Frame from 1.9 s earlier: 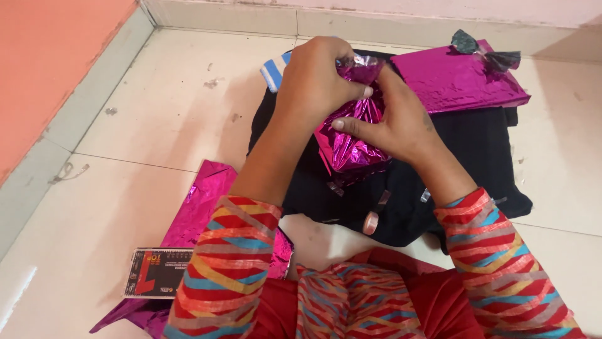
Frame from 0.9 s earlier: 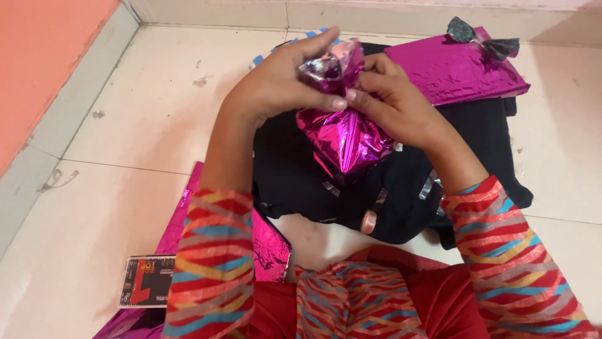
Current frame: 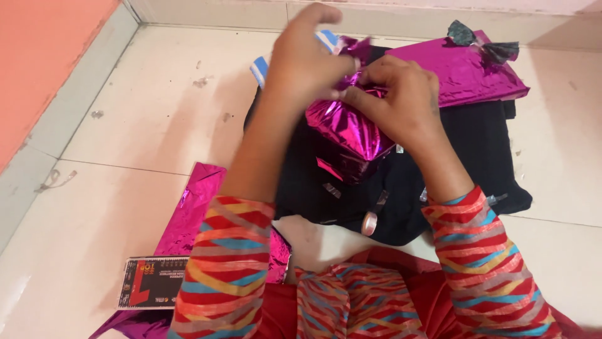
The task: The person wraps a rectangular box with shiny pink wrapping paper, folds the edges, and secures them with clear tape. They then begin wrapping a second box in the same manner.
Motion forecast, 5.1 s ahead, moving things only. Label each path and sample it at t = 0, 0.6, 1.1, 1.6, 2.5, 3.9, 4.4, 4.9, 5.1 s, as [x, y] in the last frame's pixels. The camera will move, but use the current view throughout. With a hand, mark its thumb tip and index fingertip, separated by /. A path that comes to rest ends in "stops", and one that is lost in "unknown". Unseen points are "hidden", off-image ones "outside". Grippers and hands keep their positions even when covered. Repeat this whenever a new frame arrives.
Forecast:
box wrapped in shiny pink foil with a twisted top: [350, 130] [357, 135] [361, 136] [376, 138] [332, 104] [311, 134] [309, 143] [311, 142] [315, 142]
small roll of clear tape: [369, 223] [369, 223] [369, 223] [369, 223] [369, 223] [380, 262] [357, 122] [344, 101] [338, 101]
left hand: [350, 67]/[336, 20] [356, 106]/[364, 86] [362, 82]/[341, 83] [386, 97]/[345, 27] [304, 87]/[287, 76] [306, 110]/[302, 100] [292, 135]/[285, 110] [282, 142]/[285, 121] [290, 141]/[290, 122]
right hand: [344, 92]/[364, 81] [363, 108]/[361, 98] [369, 108]/[367, 69] [372, 79]/[366, 80] [444, 159]/[435, 158] [391, 236]/[379, 243] [337, 94]/[345, 120] [313, 74]/[329, 99] [308, 69]/[325, 95]

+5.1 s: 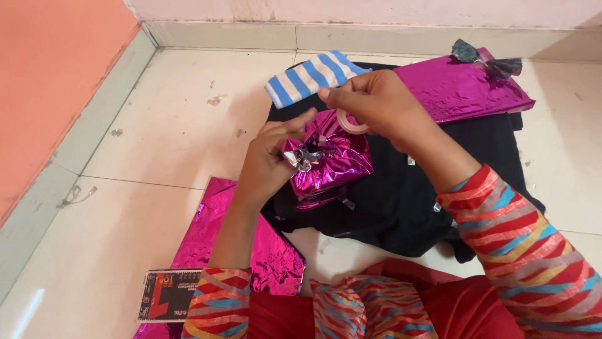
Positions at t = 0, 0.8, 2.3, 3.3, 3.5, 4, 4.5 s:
box wrapped in shiny pink foil with a twisted top: [329, 158] [332, 157] [321, 152] [319, 163] [320, 163] [322, 162] [318, 168]
small roll of clear tape: [353, 120] [338, 97] [367, 111] [345, 145] [346, 143] [345, 143] [329, 151]
left hand: [305, 158]/[305, 140] [308, 160]/[314, 139] [306, 141]/[295, 128] [308, 141]/[305, 127] [305, 142]/[299, 122] [303, 133]/[297, 130] [309, 124]/[311, 122]
right hand: [324, 91]/[340, 114] [318, 61]/[335, 87] [356, 80]/[353, 102] [323, 123]/[328, 125] [323, 122]/[330, 125] [325, 122]/[336, 128] [328, 133]/[323, 143]

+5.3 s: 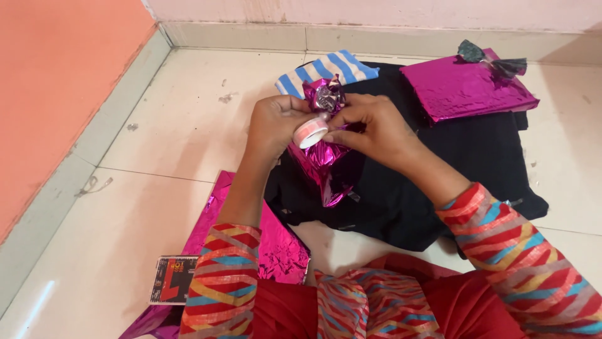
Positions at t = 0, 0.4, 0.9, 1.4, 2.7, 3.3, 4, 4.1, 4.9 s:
box wrapped in shiny pink foil with a twisted top: [327, 158] [330, 158] [328, 152] [323, 142] [333, 153] [327, 142] [327, 138] [327, 138] [326, 148]
small roll of clear tape: [310, 133] [319, 135] [311, 132] [294, 96] hidden [366, 95] [328, 120] [321, 122] [286, 129]
left hand: [320, 115]/[314, 111] [324, 104]/[323, 118] [315, 144]/[310, 124] [296, 107]/[295, 96] [347, 125]/[338, 73] [322, 88]/[319, 82] [291, 104]/[273, 65] [307, 147]/[295, 96] [287, 132]/[289, 124]
right hand: [330, 139]/[330, 127] [329, 127]/[334, 82] [327, 127]/[334, 95] [333, 135]/[341, 106] [340, 124]/[352, 61] [355, 116]/[358, 103] [324, 139]/[328, 129] [322, 138]/[320, 127] [341, 107]/[335, 103]

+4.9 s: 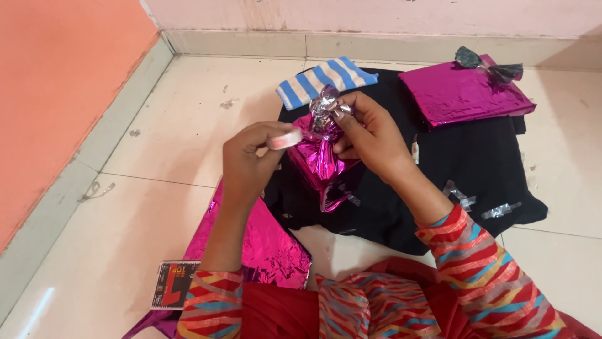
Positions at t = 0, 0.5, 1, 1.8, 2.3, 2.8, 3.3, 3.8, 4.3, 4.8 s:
box wrapped in shiny pink foil with a twisted top: [324, 157] [320, 159] [330, 157] [322, 143] [340, 126] [361, 139] [368, 137] [375, 132] [397, 132] [387, 144]
small roll of clear tape: [284, 139] [294, 108] [323, 94] [350, 107] [338, 167] [412, 106] [419, 126] [394, 182] [351, 181] [336, 176]
left hand: [285, 142]/[287, 134] [297, 113]/[293, 105] [320, 96]/[334, 73] [287, 111]/[281, 100] [295, 115]/[297, 95] [346, 126]/[329, 100] [373, 126]/[350, 96] [363, 108]/[358, 100] [385, 143]/[354, 82] [357, 157]/[350, 77]
right hand: [338, 116]/[332, 112] [339, 131]/[326, 122] [333, 109]/[331, 72] [355, 109]/[342, 86] [344, 162]/[329, 139] [421, 79]/[388, 89] [434, 97]/[403, 105] [409, 162]/[384, 156] [363, 177]/[358, 143] [459, 169]/[443, 164]

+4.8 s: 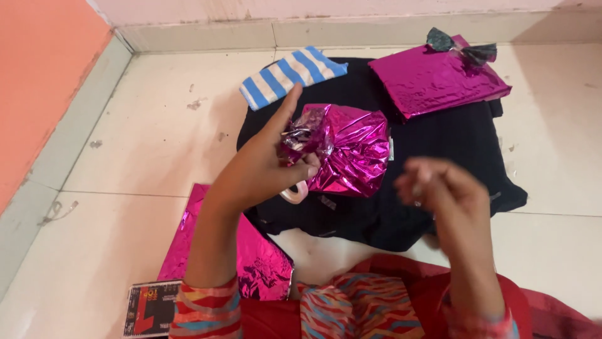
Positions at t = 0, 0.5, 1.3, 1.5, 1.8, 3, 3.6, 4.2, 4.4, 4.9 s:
box wrapped in shiny pink foil with a twisted top: [346, 151] [353, 145] [356, 134] [357, 132] [351, 140] [314, 193] [342, 119] [377, 46] [409, 55] [386, 94]
small roll of clear tape: [294, 190] [303, 186] [310, 183] [309, 176] [302, 168] hidden [264, 236] [273, 240] [276, 229] [301, 241]
small blade in a paper sleeve: [391, 149] [375, 147] [335, 144] [343, 149] [369, 147] [400, 155] stops
left hand: [315, 168]/[299, 82] [314, 167]/[299, 88] [325, 158]/[290, 81] [317, 151]/[282, 80] [314, 149]/[272, 85] [251, 232]/[225, 204] [253, 237]/[212, 219] [256, 232]/[229, 212] [253, 235]/[238, 209] [287, 233]/[270, 205]
right hand: [425, 169]/[409, 165] [399, 151]/[399, 138] [347, 149]/[347, 137] [347, 158]/[346, 146] [382, 153]/[389, 139] [321, 254]/[350, 244] [369, 146]/[417, 100] [434, 36]/[424, 42] [470, 30]/[458, 37] [350, 230]/[347, 202]

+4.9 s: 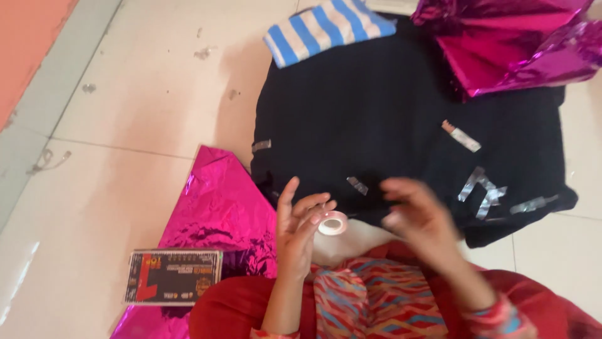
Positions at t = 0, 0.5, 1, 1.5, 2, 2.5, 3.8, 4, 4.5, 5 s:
small roll of clear tape: [331, 223] [347, 220] [363, 216] [401, 242] hidden hidden [428, 217] [431, 215] [425, 212] [391, 235]
left hand: [316, 213]/[297, 179] [327, 218]/[302, 190] [322, 221]/[296, 198] [337, 272]/[298, 246] [311, 309]/[297, 285] [309, 320]/[300, 302] [316, 226]/[326, 209] [326, 223]/[327, 215] [323, 214]/[320, 206] [395, 240]/[389, 222]
right hand: [389, 216]/[388, 184] [354, 241]/[359, 229] [356, 234]/[366, 229] [383, 255]/[404, 231] [367, 247]/[374, 229] [376, 244]/[380, 220] [432, 224]/[429, 213] [436, 218]/[435, 210] [431, 214]/[428, 206] [399, 218]/[396, 209]

